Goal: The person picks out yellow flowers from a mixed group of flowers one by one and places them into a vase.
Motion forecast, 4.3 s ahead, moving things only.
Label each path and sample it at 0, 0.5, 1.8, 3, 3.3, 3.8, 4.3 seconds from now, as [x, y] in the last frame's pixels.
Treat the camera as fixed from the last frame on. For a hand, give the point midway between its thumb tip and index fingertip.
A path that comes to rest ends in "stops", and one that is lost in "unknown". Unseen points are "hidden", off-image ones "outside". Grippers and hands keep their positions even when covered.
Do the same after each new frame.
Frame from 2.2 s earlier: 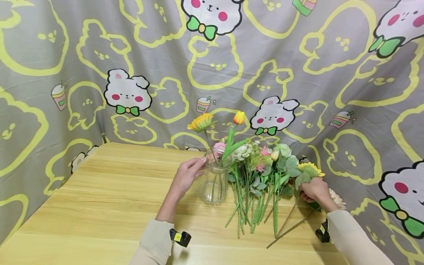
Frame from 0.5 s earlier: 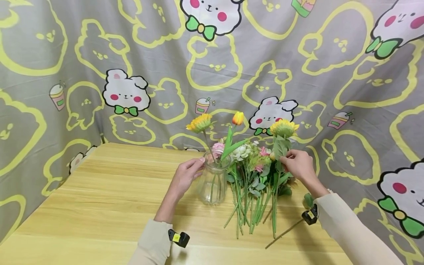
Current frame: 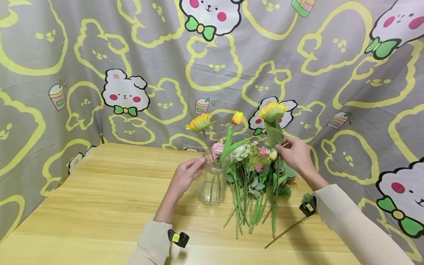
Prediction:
yellow sunflower: [274, 134] [269, 118] [246, 106] [218, 138] [214, 138] [200, 150] [194, 149]
right hand: [279, 148] [269, 130] [242, 122] [222, 156] [220, 157] [220, 159] [224, 155]

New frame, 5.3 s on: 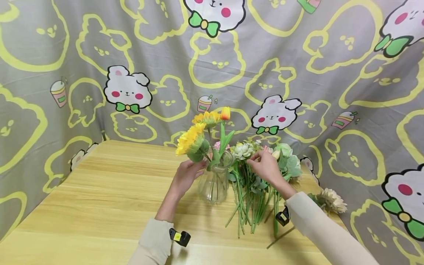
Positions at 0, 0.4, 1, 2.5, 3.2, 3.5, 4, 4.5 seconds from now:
white and green flower bunch: [248, 158] [251, 160] [252, 160] [278, 160] stops
right hand: [250, 161] [251, 179] [251, 181] [279, 182] [279, 177] [270, 174] [249, 177] [238, 181]

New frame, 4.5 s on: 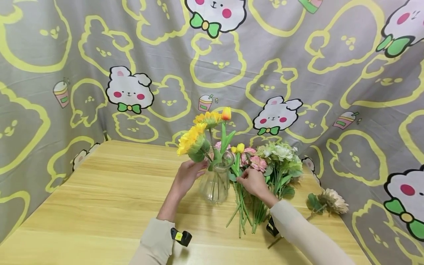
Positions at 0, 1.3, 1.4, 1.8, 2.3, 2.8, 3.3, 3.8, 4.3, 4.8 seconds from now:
yellow tulip: [239, 169] [244, 160] [246, 158] [249, 144] [257, 123] [269, 107] [253, 121] [248, 133] [243, 143] [237, 146]
right hand: [239, 181] [245, 169] [246, 167] [249, 155] [256, 134] [264, 115] [248, 131] [242, 141] [236, 152] [231, 157]

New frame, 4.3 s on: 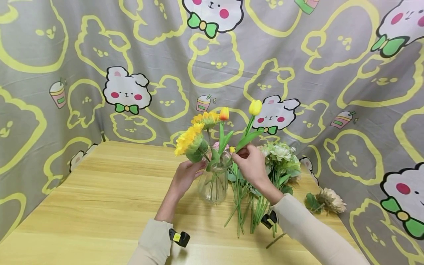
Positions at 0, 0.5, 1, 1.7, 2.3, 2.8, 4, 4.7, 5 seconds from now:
yellow tulip: [241, 144] [235, 146] [232, 146] stops
yellow tulip: [235, 172] [235, 172] [235, 172] [235, 172] [235, 172] [236, 172] [238, 168] [253, 150] [262, 136]
right hand: [234, 153] [229, 158] [230, 157] [237, 155] [241, 163] [237, 175] [239, 174] [253, 152] [261, 140]

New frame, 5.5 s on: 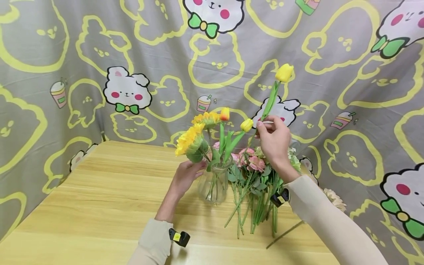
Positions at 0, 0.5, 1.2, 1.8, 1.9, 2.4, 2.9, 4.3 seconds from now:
yellow tulip: [266, 113] [264, 107] [237, 137] [231, 146] [230, 148] [230, 154] [229, 159] [228, 162]
right hand: [261, 122] [256, 114] [230, 141] [224, 155] [223, 157] [221, 160] [220, 160] [218, 174]

